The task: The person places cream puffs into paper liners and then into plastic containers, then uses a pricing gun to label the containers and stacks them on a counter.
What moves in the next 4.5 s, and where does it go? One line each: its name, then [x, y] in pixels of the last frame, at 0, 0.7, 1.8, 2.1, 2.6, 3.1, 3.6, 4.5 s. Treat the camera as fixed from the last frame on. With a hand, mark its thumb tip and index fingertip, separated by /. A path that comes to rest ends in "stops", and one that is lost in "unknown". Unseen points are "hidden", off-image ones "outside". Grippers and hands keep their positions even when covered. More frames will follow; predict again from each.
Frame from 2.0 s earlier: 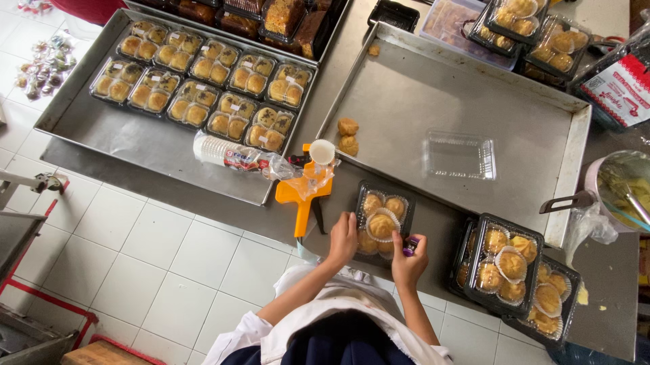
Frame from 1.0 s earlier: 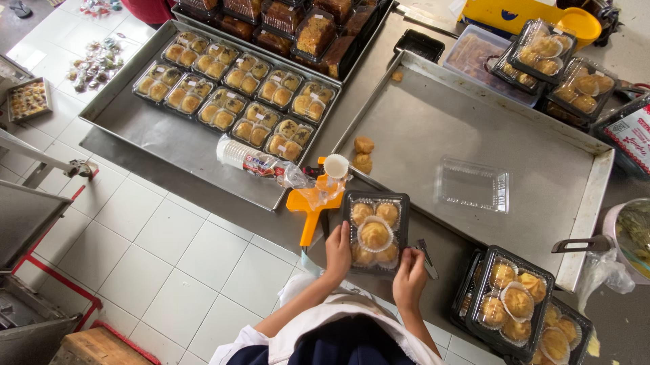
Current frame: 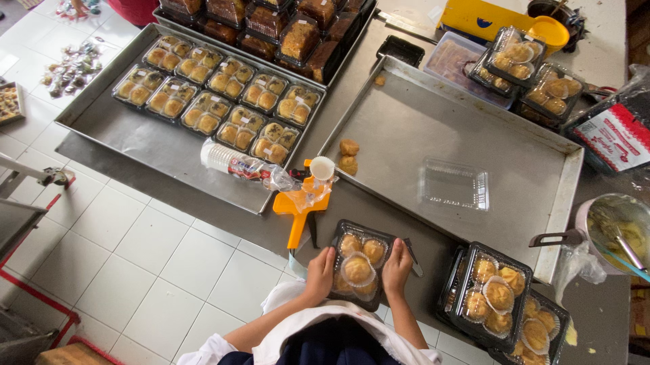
black plastic container of cream puffs with clear lid: [359, 266] [363, 268] [360, 263] [363, 267] [368, 238] [385, 217] [393, 226] [366, 280]
small purple stapler: [414, 263] hidden hidden hidden [413, 259] [397, 278] [406, 281] [423, 287]
left hand: [332, 251]/[334, 260] [354, 223]/[347, 233] [352, 215]/[350, 225] [357, 221]/[357, 229] [335, 193]/[343, 201] [350, 178]/[356, 188] [357, 185]/[361, 196] [420, 251]/[415, 253]
right hand: [399, 241]/[391, 256] [406, 245]/[392, 249] [364, 222]/[366, 224] [369, 228]/[373, 230] [403, 264]/[418, 261] [405, 272]/[390, 273] [398, 274]/[392, 275] [414, 302]/[419, 298]

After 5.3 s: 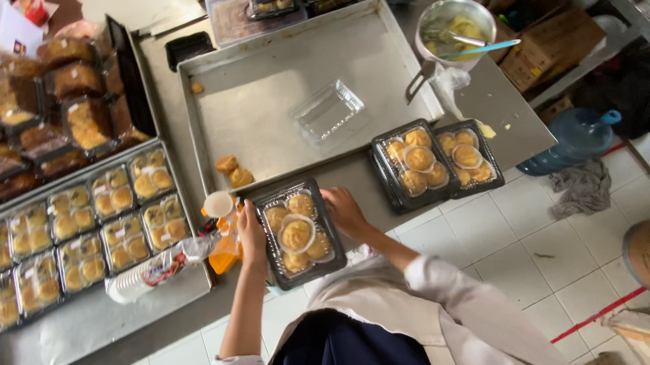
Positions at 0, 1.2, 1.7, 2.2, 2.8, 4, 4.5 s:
black plastic container of cream puffs with clear lid: [298, 233] [410, 172] [410, 172] [410, 172] [404, 168] [354, 199] [355, 191]
orange pricing gun: [224, 248] [224, 248] [256, 230] [351, 203] [438, 167] [457, 209] [412, 218]
left hand: [246, 204]/[262, 213] [283, 269]/[245, 288] [274, 269]/[283, 282] [333, 199]/[326, 181] [375, 152]/[374, 161] [318, 175]/[326, 174] [376, 180]/[377, 179]
right hand: [317, 210]/[317, 193] [402, 206]/[377, 195] [270, 249]/[261, 260] [342, 237]/[362, 210] [431, 203]/[435, 197] [441, 247]/[445, 230] [421, 247]/[424, 225]

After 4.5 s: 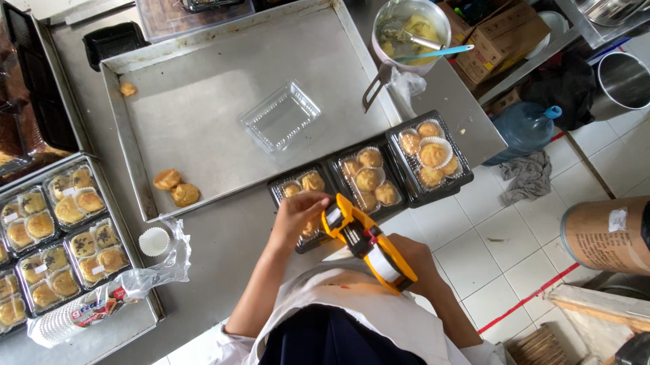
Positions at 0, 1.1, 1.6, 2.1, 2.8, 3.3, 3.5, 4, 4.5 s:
black plastic container of cream puffs with clear lid: [431, 155] [431, 155] [431, 155] [431, 155] [383, 164] [378, 156] [371, 168] stops
orange pricing gun: [366, 243] [384, 229] [427, 226] [480, 175] [492, 190] [474, 171] [460, 160] [512, 184] [364, 214]
left hand: [326, 201]/[328, 197] [347, 183]/[350, 175] [370, 162]/[369, 157] [403, 132]/[386, 138] [351, 138]/[349, 141] [396, 146]/[392, 138] [441, 214]/[446, 207] [455, 202]/[454, 197] [365, 244]/[328, 201]
right hand: [379, 269]/[379, 246] [391, 240]/[396, 232] [424, 242]/[432, 225] [468, 204]/[483, 182] [483, 227]/[478, 215] [469, 198]/[480, 178] [459, 188]/[462, 179] [516, 216]/[515, 195] [405, 258]/[399, 213]

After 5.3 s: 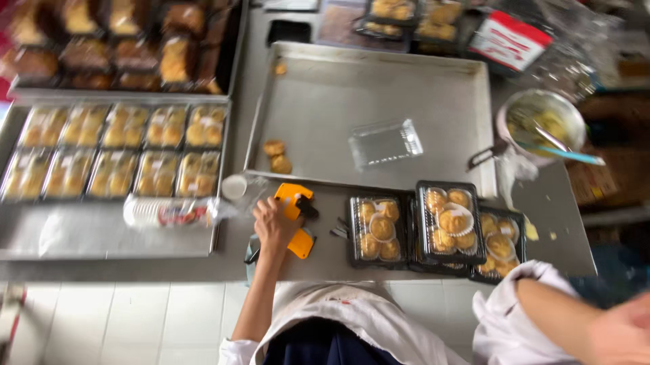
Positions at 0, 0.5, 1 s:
left hand: [305, 218]/[275, 200] [324, 193]/[323, 183] [353, 218]/[350, 211]

